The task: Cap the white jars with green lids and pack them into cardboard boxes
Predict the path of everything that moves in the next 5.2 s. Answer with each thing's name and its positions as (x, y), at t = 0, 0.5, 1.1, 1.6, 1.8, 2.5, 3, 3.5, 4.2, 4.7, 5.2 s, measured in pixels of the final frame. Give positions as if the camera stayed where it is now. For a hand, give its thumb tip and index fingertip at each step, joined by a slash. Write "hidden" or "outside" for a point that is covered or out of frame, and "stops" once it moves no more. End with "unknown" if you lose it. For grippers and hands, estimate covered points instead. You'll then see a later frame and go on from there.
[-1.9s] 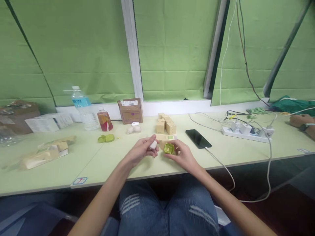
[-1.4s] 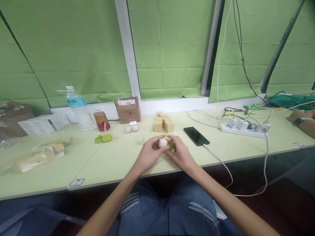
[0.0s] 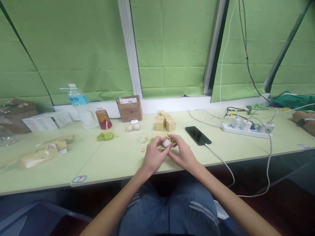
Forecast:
right hand: (170, 150)/(166, 138) (169, 144)/(164, 142) (172, 143)/(166, 140) (171, 141)/(166, 141) (172, 140)/(168, 139) (166, 151)/(165, 139) (167, 149)/(167, 139) (171, 145)/(167, 138) stops

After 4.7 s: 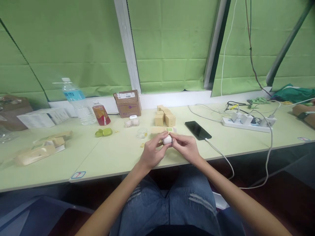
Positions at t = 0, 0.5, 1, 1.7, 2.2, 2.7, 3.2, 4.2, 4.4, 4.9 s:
green lid: (170, 136) (170, 137) hidden hidden hidden hidden (164, 139) (162, 137) (141, 128) (138, 123)
left hand: (170, 144)/(169, 136) (170, 144)/(169, 136) (169, 145)/(172, 135) (166, 142)/(168, 136) (165, 143)/(167, 138) (164, 144)/(166, 139) (166, 144)/(166, 137) (164, 140)/(162, 132) (146, 131)/(140, 123) (144, 126)/(136, 123)
right hand: (171, 140)/(168, 135) (173, 140)/(168, 136) (166, 144)/(164, 132) (167, 145)/(165, 132) (165, 144)/(162, 136) (164, 145)/(161, 137) (164, 143)/(162, 134) (170, 144)/(164, 131) (168, 144)/(162, 131) (167, 146)/(159, 139)

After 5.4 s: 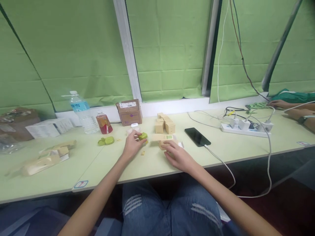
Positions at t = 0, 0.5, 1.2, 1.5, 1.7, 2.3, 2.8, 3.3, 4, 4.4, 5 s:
green lid: (143, 136) (144, 135) (145, 136) (146, 138) (146, 138) (145, 138) (149, 147) (156, 148) (160, 148) (156, 147) (157, 148)
small tan cardboard box: (165, 140) (165, 140) (165, 140) (165, 140) (165, 140) (166, 143) (167, 142) (166, 146) (165, 148) (161, 150) (162, 149)
clear plastic tray: (144, 142) (144, 142) (144, 142) (146, 142) (146, 142) (145, 142) (150, 150) (157, 152) hidden hidden hidden
left hand: (148, 139)/(141, 136) (149, 138)/(141, 137) (149, 138)/(142, 137) (147, 136)/(143, 135) (147, 135)/(143, 135) (148, 141)/(144, 137) (153, 151)/(148, 145) (164, 153)/(165, 138) (168, 152)/(167, 141) (165, 149)/(163, 143) (164, 150)/(167, 144)
right hand: (167, 153)/(160, 148) (167, 154)/(160, 149) (167, 154)/(160, 150) (167, 154)/(160, 150) (167, 153)/(160, 150) (175, 145)/(171, 142) (175, 147)/(172, 141) (173, 149)/(167, 139) (167, 149)/(164, 149) (166, 165)/(164, 161) (168, 154)/(164, 152)

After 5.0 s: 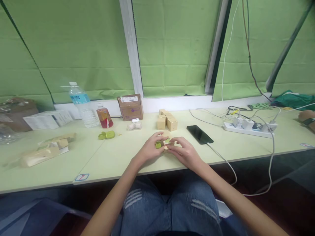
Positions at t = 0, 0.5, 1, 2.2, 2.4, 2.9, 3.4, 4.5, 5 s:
green lid: (158, 144) (157, 145) (160, 145) (161, 143) (161, 136) (162, 140) (161, 142) (170, 140) hidden
small tan cardboard box: (167, 144) (167, 144) (168, 143) (174, 146) (173, 147) (172, 148) (173, 148) (174, 146) (171, 149)
left hand: (166, 147)/(169, 140) (165, 148)/(168, 141) (171, 148)/(169, 140) (167, 146)/(171, 141) (163, 145)/(173, 146) (173, 146)/(169, 138) (172, 146)/(173, 141) (176, 142)/(173, 139) (171, 141)/(170, 137)
right hand: (170, 150)/(166, 148) (171, 148)/(167, 147) (173, 144)/(169, 142) (176, 148)/(172, 136) (175, 149)/(171, 135) (174, 151)/(170, 135) (174, 151)/(169, 137) (172, 155)/(168, 143) (173, 153)/(169, 136)

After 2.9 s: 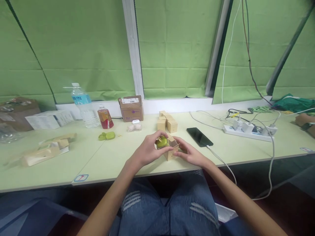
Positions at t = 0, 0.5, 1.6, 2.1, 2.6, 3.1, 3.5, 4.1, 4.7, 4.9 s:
green lid: (162, 142) (161, 144) (170, 143) hidden hidden hidden hidden hidden hidden hidden
small tan cardboard box: (172, 150) (172, 150) (173, 149) (170, 152) (170, 150) (168, 149) (167, 149) (160, 127) (163, 125) (163, 125)
left hand: (173, 148)/(169, 140) (172, 149)/(173, 143) (175, 144)/(173, 141) (171, 143)/(170, 140) (177, 155)/(170, 148) (177, 155)/(170, 140) (176, 155)/(170, 143) (164, 133)/(156, 125) (139, 125)/(136, 126) (117, 133)/(111, 131)
right hand: (173, 153)/(170, 137) (173, 153)/(168, 139) (172, 158)/(168, 145) (172, 156)/(169, 138) (174, 147)/(170, 136) (172, 150)/(164, 144) (171, 152)/(162, 146) (175, 145)/(169, 137) (172, 149)/(166, 144) (166, 153)/(161, 148)

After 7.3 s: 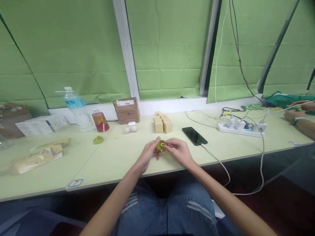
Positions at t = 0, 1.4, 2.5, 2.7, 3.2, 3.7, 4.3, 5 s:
green lid: (160, 146) (162, 150) (162, 151) (162, 147) (162, 147) (162, 147) (163, 150) (174, 141)
left hand: (162, 137)/(164, 146) (165, 140)/(162, 150) (166, 141)/(162, 152) (163, 139)/(162, 151) (164, 144)/(161, 149) (162, 144)/(160, 149) (160, 144)/(158, 150) (135, 129)/(135, 125)
right hand: (163, 146)/(162, 145) (163, 152)/(159, 153) (164, 151)/(161, 154) (165, 150)/(162, 151) (165, 147)/(163, 150) (159, 153)/(159, 139) (161, 154)/(159, 146) (170, 135)/(170, 141)

